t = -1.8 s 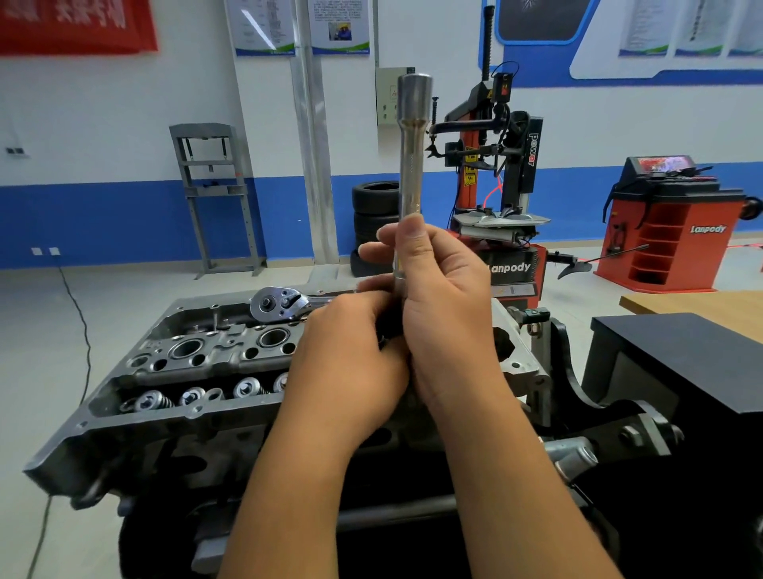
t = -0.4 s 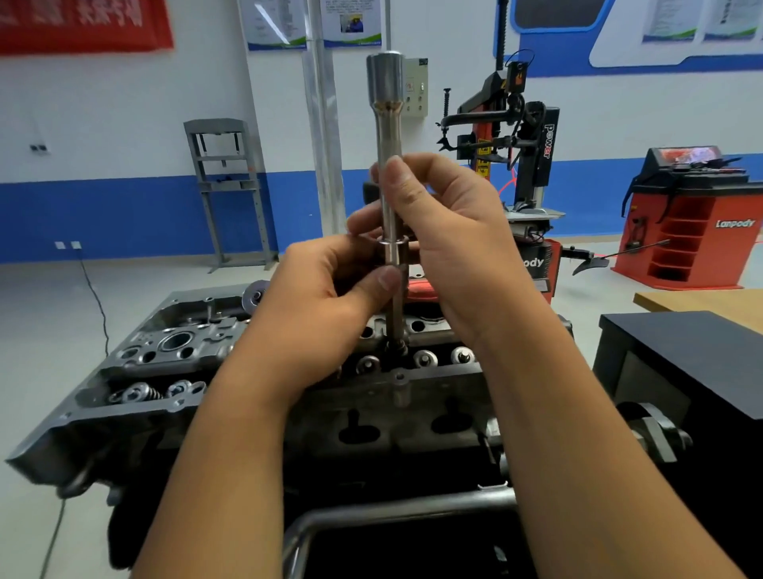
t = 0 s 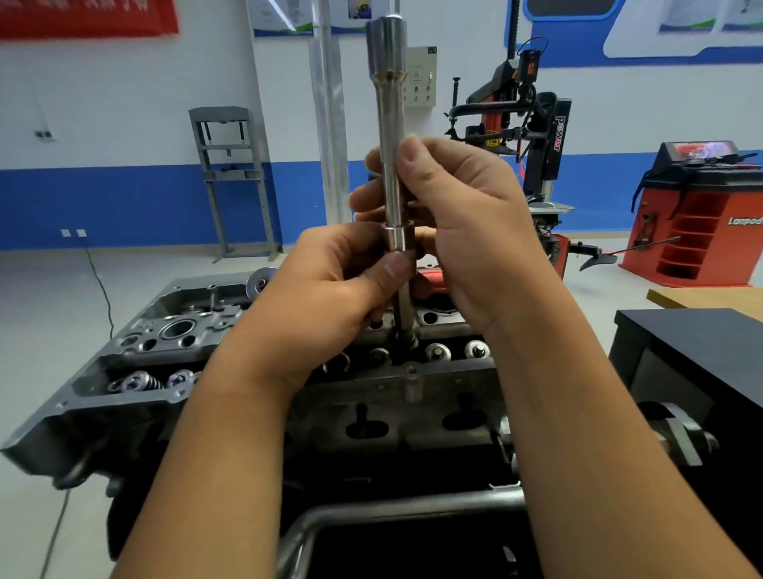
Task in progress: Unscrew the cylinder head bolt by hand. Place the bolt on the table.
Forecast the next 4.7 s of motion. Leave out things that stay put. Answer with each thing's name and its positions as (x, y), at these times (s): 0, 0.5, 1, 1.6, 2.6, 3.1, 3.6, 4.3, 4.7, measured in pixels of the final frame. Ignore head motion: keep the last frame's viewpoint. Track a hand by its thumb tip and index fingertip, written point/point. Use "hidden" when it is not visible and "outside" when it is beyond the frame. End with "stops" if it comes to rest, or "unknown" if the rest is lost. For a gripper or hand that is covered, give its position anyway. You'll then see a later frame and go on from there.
long chrome socket bit: (395, 185) (406, 183) (417, 186) (389, 186) (408, 190) (414, 192) (416, 157) (420, 24) outside
long dark cylinder head bolt: (409, 343) (409, 342) (411, 344) (408, 344) (408, 343) (409, 346) (406, 334) (400, 286) (587, 312)
left hand: (410, 261)/(420, 257) (436, 270)/(418, 256) (420, 273)/(425, 240) (417, 265)/(431, 242) (419, 267)/(434, 246) (415, 339)/(407, 316) (419, 334)/(420, 315) (401, 222)/(430, 200) (659, 228)/(664, 206)
right hand: (397, 147)/(376, 171) (374, 155)/(394, 174) (396, 149)/(402, 186) (379, 165)/(397, 192) (395, 156)/(390, 170) (398, 147)/(374, 190) (399, 128)/(377, 174) outside outside

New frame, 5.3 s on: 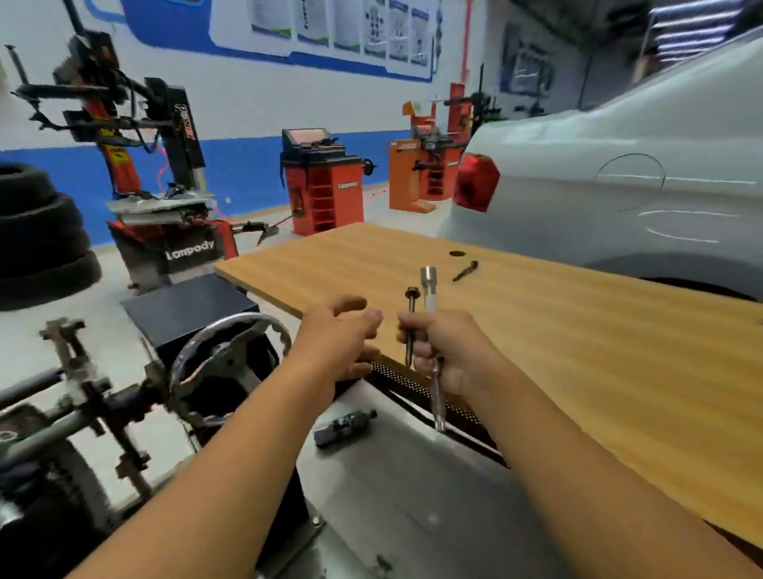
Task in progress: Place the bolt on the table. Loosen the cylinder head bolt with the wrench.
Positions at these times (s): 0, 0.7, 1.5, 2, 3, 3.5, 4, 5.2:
long chrome socket bit: (434, 349) (542, 334) (411, 314) outside outside outside outside outside
long dark cylinder head bolt: (410, 326) (476, 315) (476, 315) hidden hidden hidden hidden hidden
left hand: (379, 308)/(371, 303) (348, 362)/(351, 358) (244, 377)/(251, 373) outside outside outside outside outside
right hand: (397, 322)/(402, 329) (538, 326)/(535, 317) (392, 294)/(396, 303) outside outside outside outside outside

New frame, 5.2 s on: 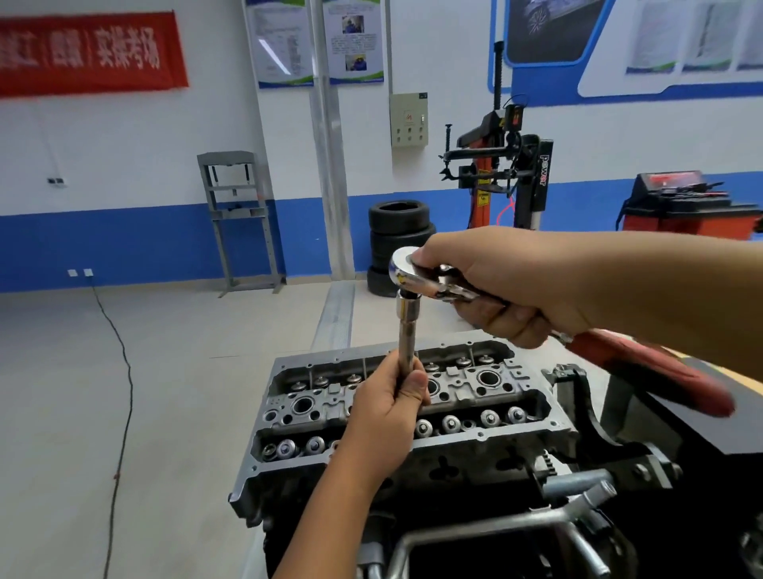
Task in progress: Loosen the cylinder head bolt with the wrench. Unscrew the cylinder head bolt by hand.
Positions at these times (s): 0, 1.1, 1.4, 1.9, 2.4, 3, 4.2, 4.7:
long chrome socket bit: (407, 358) (403, 358) (402, 358) (408, 355) (405, 349) (403, 356) (387, 361) (380, 349)
red-handled ratchet wrench: (558, 332) (533, 359) (527, 335) (545, 348) (543, 323) (553, 314) (447, 203) (431, 359)
left hand: (423, 367)/(430, 383) (421, 363)/(424, 386) (413, 354)/(423, 385) (427, 349)/(436, 347) (414, 267)/(421, 323) (417, 269)/(416, 330) (377, 310)/(399, 338) (375, 362)/(405, 357)
right hand: (409, 265)/(459, 304) (395, 336)/(428, 334) (432, 322)/(432, 326) (524, 417)/(531, 384) (569, 355)/(549, 356) (567, 357)/(565, 365) (415, 216)/(421, 200) (390, 361)/(412, 372)

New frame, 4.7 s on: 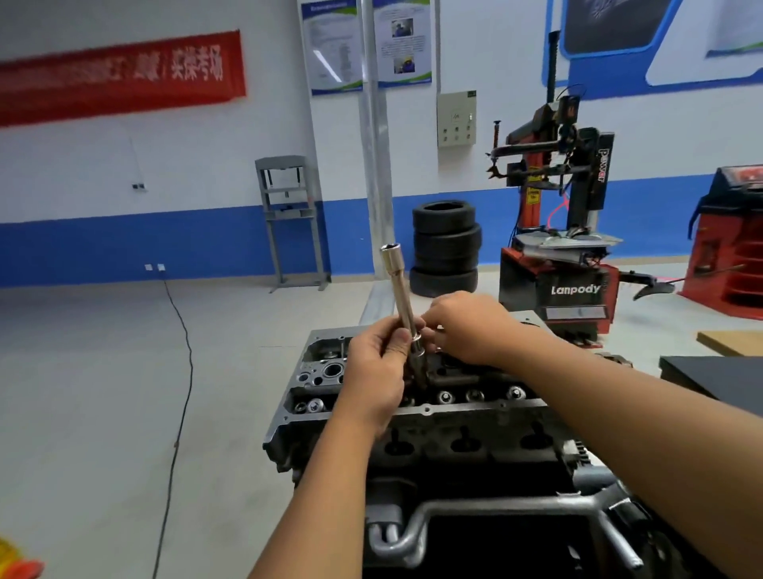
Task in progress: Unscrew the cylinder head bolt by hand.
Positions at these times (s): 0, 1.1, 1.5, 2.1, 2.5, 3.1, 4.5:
long chrome socket bit: (407, 316) (428, 308) (425, 310) (429, 308) (430, 313) (418, 309) (419, 310)
red-handled ratchet wrench: (459, 334) (479, 360) stops
left hand: (401, 330)/(430, 324) (430, 334)/(443, 322) (432, 339)/(426, 327) (435, 336)/(444, 321) (438, 342)/(435, 327) (427, 342)/(428, 326) (425, 343)/(426, 324)
right hand: (418, 334)/(438, 345) (414, 303)/(421, 305) (421, 301)/(415, 305) (423, 304)/(419, 309) (430, 302)/(424, 307) (402, 305)/(410, 309) (417, 295)/(402, 308)

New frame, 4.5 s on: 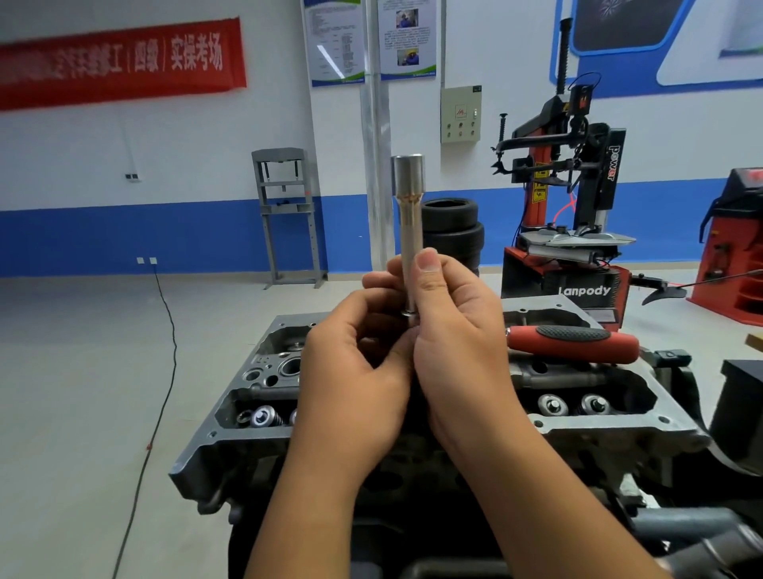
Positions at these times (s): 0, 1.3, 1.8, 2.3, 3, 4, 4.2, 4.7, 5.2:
long chrome socket bit: (412, 277) (408, 277) (414, 272) (414, 275) (420, 270) (415, 271) (392, 272) (403, 269) (412, 269)
left hand: (420, 328)/(422, 299) (415, 331)/(435, 292) (420, 330)/(428, 302) (414, 325)/(427, 304) (420, 327)/(444, 302) (424, 334)/(424, 313) (425, 327)/(430, 315) (415, 327)/(417, 304) (425, 330)/(428, 310)
right hand: (410, 252)/(387, 273) (422, 252)/(377, 276) (411, 248)/(394, 268) (419, 254)/(403, 273) (420, 251)/(385, 277) (413, 246)/(398, 272) (401, 258)/(407, 282) (404, 259)/(390, 278) (415, 253)/(391, 277)

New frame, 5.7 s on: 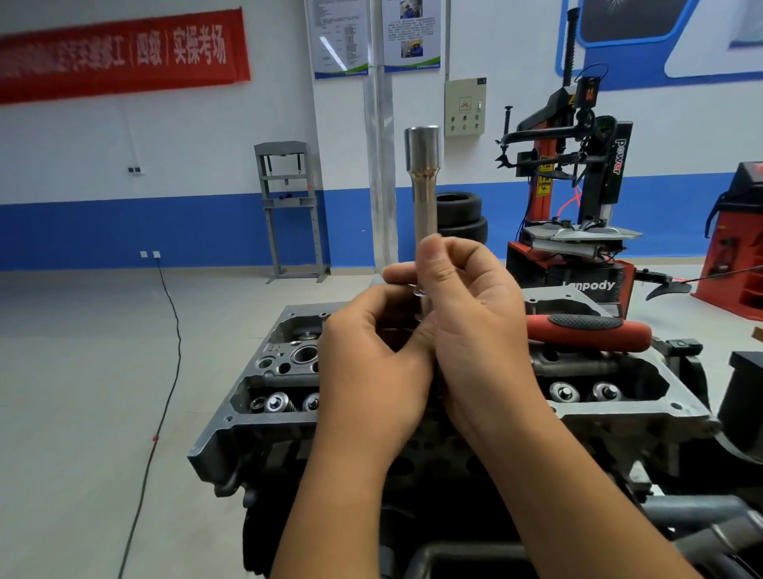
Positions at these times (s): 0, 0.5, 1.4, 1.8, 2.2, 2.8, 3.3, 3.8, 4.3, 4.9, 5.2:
long chrome socket bit: (426, 251) (431, 250) (434, 249) (436, 246) (439, 244) (424, 245) (427, 243) (418, 243) (427, 241) (443, 240) (430, 240)
left hand: (437, 314)/(442, 297) (434, 309)/(444, 294) (440, 308)/(442, 295) (442, 317)/(445, 300) (442, 316)/(447, 299) (435, 298)/(453, 292) (430, 298)/(451, 287) (431, 303)/(448, 283) (431, 304)/(450, 283) (438, 311)/(436, 291) (438, 314)/(441, 293)
right hand: (422, 247)/(406, 264) (427, 248)/(419, 257) (425, 250)/(412, 259) (427, 245)/(411, 258) (435, 242)/(409, 258) (423, 245)/(411, 268) (429, 248)/(413, 267) (424, 252)/(401, 273) (436, 247)/(400, 262) (432, 245)/(423, 257) (426, 246)/(413, 258)

